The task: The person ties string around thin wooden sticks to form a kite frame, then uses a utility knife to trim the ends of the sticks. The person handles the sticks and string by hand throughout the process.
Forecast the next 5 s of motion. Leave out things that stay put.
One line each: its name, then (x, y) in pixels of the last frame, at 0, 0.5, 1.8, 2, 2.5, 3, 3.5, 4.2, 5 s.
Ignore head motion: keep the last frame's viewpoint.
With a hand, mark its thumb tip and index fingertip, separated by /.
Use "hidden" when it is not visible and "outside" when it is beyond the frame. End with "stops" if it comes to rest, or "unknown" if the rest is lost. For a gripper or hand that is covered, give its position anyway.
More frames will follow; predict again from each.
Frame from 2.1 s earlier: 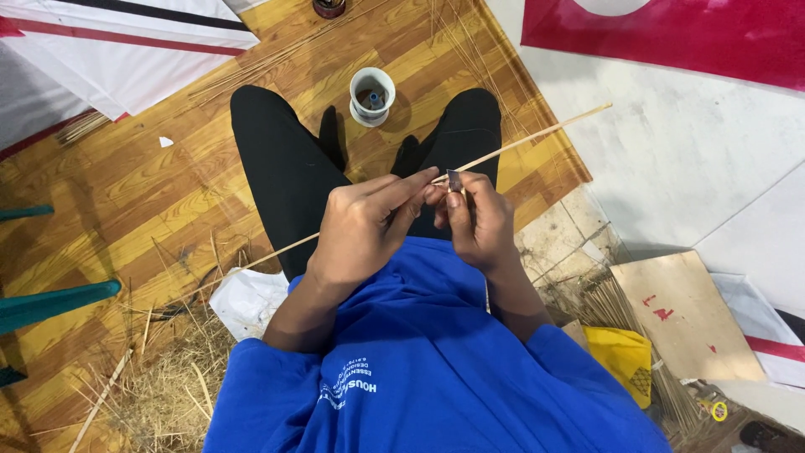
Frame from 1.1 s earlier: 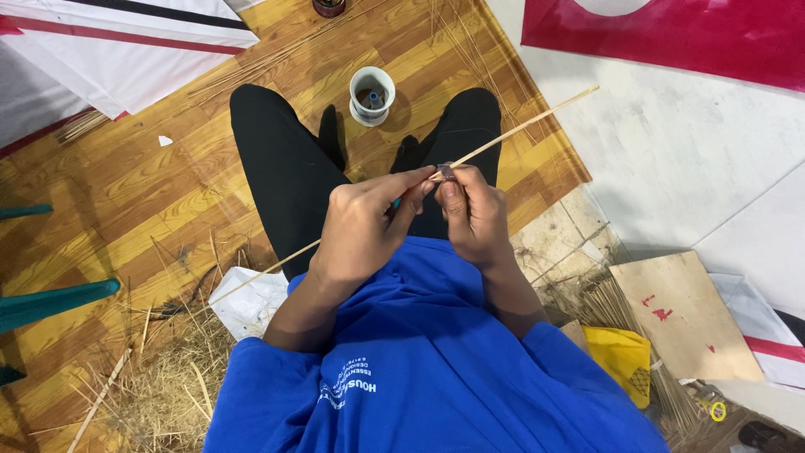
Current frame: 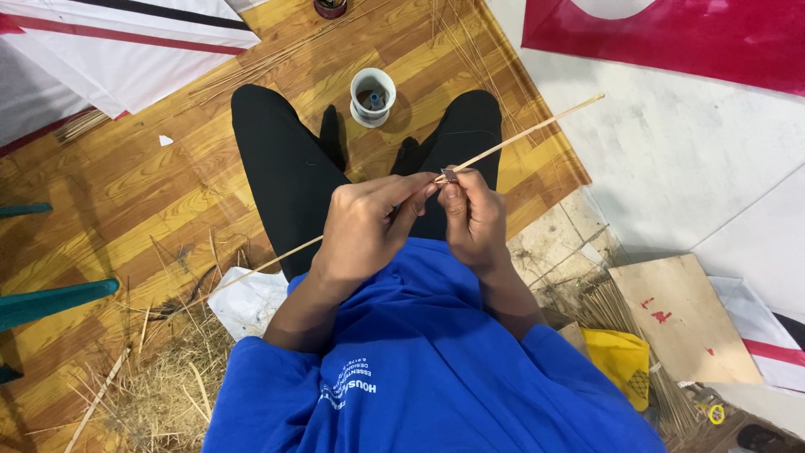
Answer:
thin bamboo stick: (435, 181) (435, 182) (437, 186) (436, 189) (432, 198) (429, 196) (437, 201) (429, 194) (437, 201)
utility knife: (454, 185) (456, 185) (452, 184) (450, 188) (447, 200) (449, 201) (452, 203) (456, 201) (460, 199)
left hand: (428, 188)/(438, 178) (429, 190)/(438, 178) (426, 194)/(438, 190) (430, 197)/(439, 196) (427, 205)/(437, 202) (428, 205)/(435, 193) (436, 209)/(441, 199) (433, 198)/(436, 192) (436, 203)/(443, 195)
right hand: (456, 183)/(439, 187) (458, 184)/(440, 188) (450, 186)/(437, 194) (449, 190)/(436, 197) (444, 199)/(435, 201) (434, 197)/(438, 204) (449, 199)/(443, 211) (440, 193)/(442, 198) (458, 195)/(448, 209)

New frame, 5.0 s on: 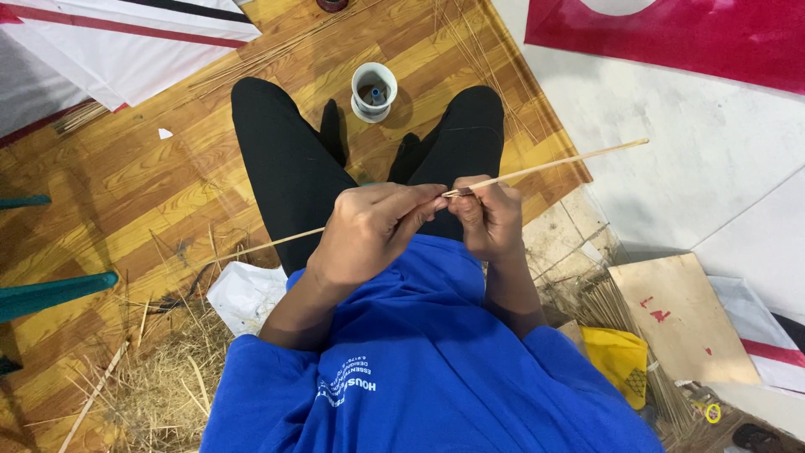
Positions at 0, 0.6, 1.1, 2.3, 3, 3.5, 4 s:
thin bamboo stick: (440, 196) (436, 193) (438, 195) (441, 198) (442, 193) (437, 191) (397, 161)
utility knife: (463, 195) (457, 196) (453, 197) (461, 198) hidden hidden (502, 175)
left hand: (440, 199)/(447, 190) (436, 198)/(444, 190) (435, 201)/(443, 196) (439, 203)/(445, 195) (442, 200)/(447, 192) (442, 193)/(444, 183) (437, 157)/(439, 138)
right hand: (461, 191)/(451, 205) (446, 192)/(444, 200) (450, 195)/(441, 204) (457, 196)/(448, 207) (449, 193)/(449, 204) (444, 192)/(449, 197) (522, 148)/(506, 143)

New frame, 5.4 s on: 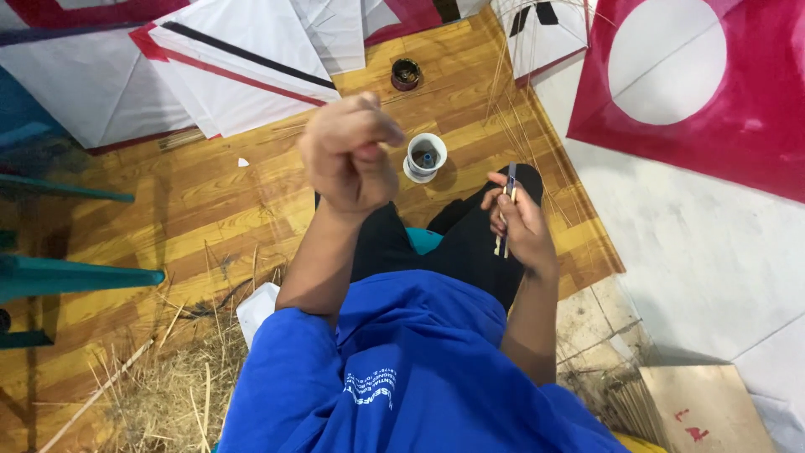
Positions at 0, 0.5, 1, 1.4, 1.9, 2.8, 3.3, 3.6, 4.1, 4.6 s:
thin bamboo stick: (371, 120) (399, 136) (389, 145) (374, 156) (374, 157) (368, 160) (371, 161) stops
utility knife: (507, 208) (506, 223) (502, 224) (496, 228) (496, 232) (503, 235) (504, 237) (502, 238) (508, 241) (508, 245)
left hand: (370, 162)/(400, 146) (453, 180)/(468, 169) (475, 192)/(481, 187) (477, 200)/(483, 195) (480, 204)/(485, 202) (485, 210)/(490, 206) (487, 212)/(490, 209) (487, 213)/(492, 210) (490, 221)/(493, 220) (491, 220)/(496, 218)
right hand: (500, 199)/(489, 177) (497, 221)/(483, 192) (497, 226)/(478, 203) (494, 228)/(477, 209) (495, 232)/(473, 221) (498, 238)/(476, 235) (498, 240)/(480, 227) (498, 242)/(477, 226) (500, 242)/(479, 238) (499, 248)/(480, 244)

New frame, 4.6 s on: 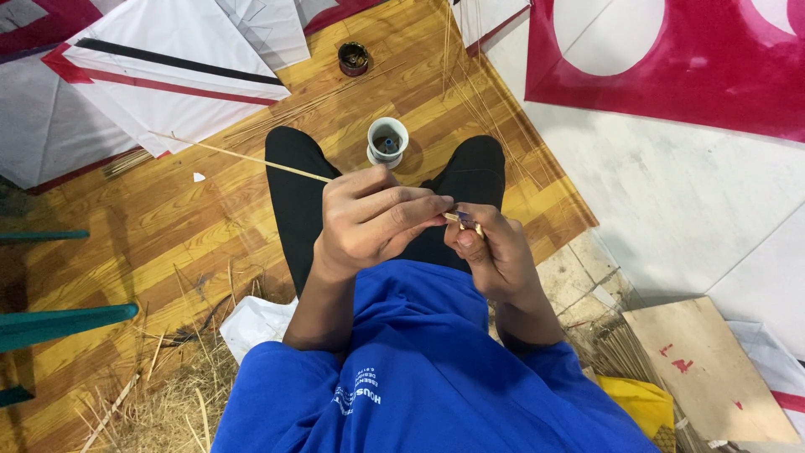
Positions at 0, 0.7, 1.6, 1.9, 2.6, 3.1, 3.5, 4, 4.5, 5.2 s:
utility knife: (472, 228) (472, 224) (472, 224) (473, 228) (469, 221) (469, 220) (469, 217) (468, 209) stops
left hand: (444, 209)/(449, 206) (445, 203)/(449, 200) (443, 204)/(449, 200) (444, 204)/(450, 201) (444, 200)/(449, 196) (444, 200)/(447, 196) (443, 196)/(446, 195) (446, 196)/(453, 192) stops
right hand: (464, 232)/(444, 231) (466, 228)/(443, 223) (467, 226)/(444, 212) (469, 229)/(446, 216) (468, 219)/(451, 208) (462, 219)/(445, 229) (462, 219)/(444, 236) (463, 209)/(445, 214) (463, 210)/(447, 224) (461, 208)/(452, 216)

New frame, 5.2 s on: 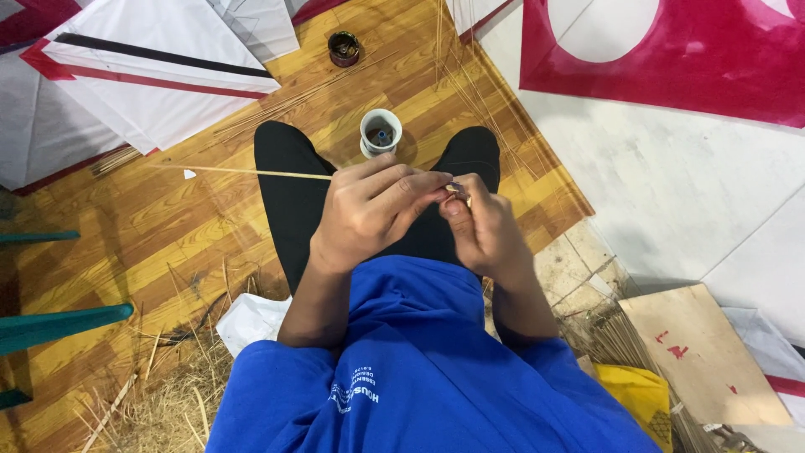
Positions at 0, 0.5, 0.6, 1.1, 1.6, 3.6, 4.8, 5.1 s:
thin bamboo stick: (302, 175) (293, 177) (299, 177) (250, 168) (234, 160) hidden (368, 23) (342, 23)
utility knife: (463, 199) (459, 196) (460, 201) (454, 188) (475, 178) (514, 159) (432, 132) (420, 142)
left hand: (442, 187)/(449, 182) (436, 184)/(441, 181) (439, 184)/(445, 179) (410, 159)/(411, 158) (384, 142)/(387, 143) unknown
right hand: (454, 201)/(445, 210) (451, 200)/(444, 207) (446, 205)/(439, 204) (452, 195)/(443, 170) (480, 194)/(466, 163) (506, 158)/(505, 164) (431, 139)/(433, 139) (421, 149)/(424, 147)

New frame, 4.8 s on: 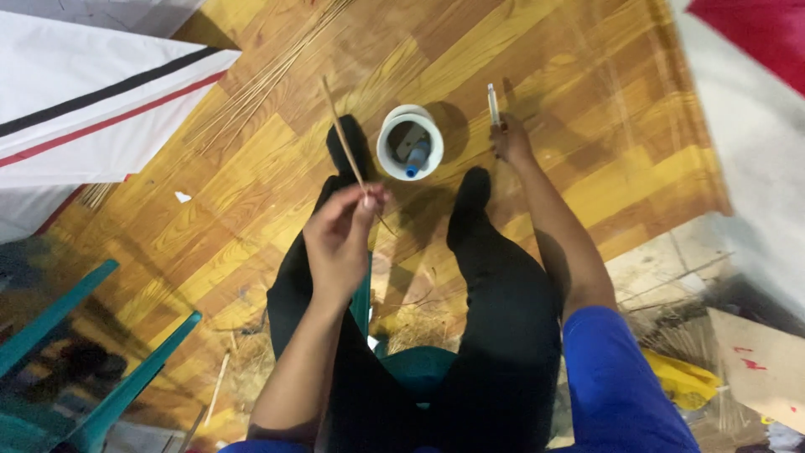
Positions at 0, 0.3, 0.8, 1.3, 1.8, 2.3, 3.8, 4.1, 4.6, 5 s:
thin bamboo stick: (353, 164) (300, 188) (341, 173) (353, 386) outside outside outside outside outside outside
utility knife: (494, 113) (473, 114) stops
thin string: hidden hidden hidden hidden hidden (512, 376) outside outside outside outside
left hand: (375, 199)/(381, 187) (359, 199)/(367, 192) (363, 210)/(372, 199) (373, 411)/(387, 395) outside outside outside outside outside outside
right hand: (490, 125)/(494, 115) (475, 121)/(480, 113) (509, 168)/(509, 160) (568, 340)/(564, 314) (536, 418)/(539, 401) (535, 396)/(537, 389) outside outside outside outside

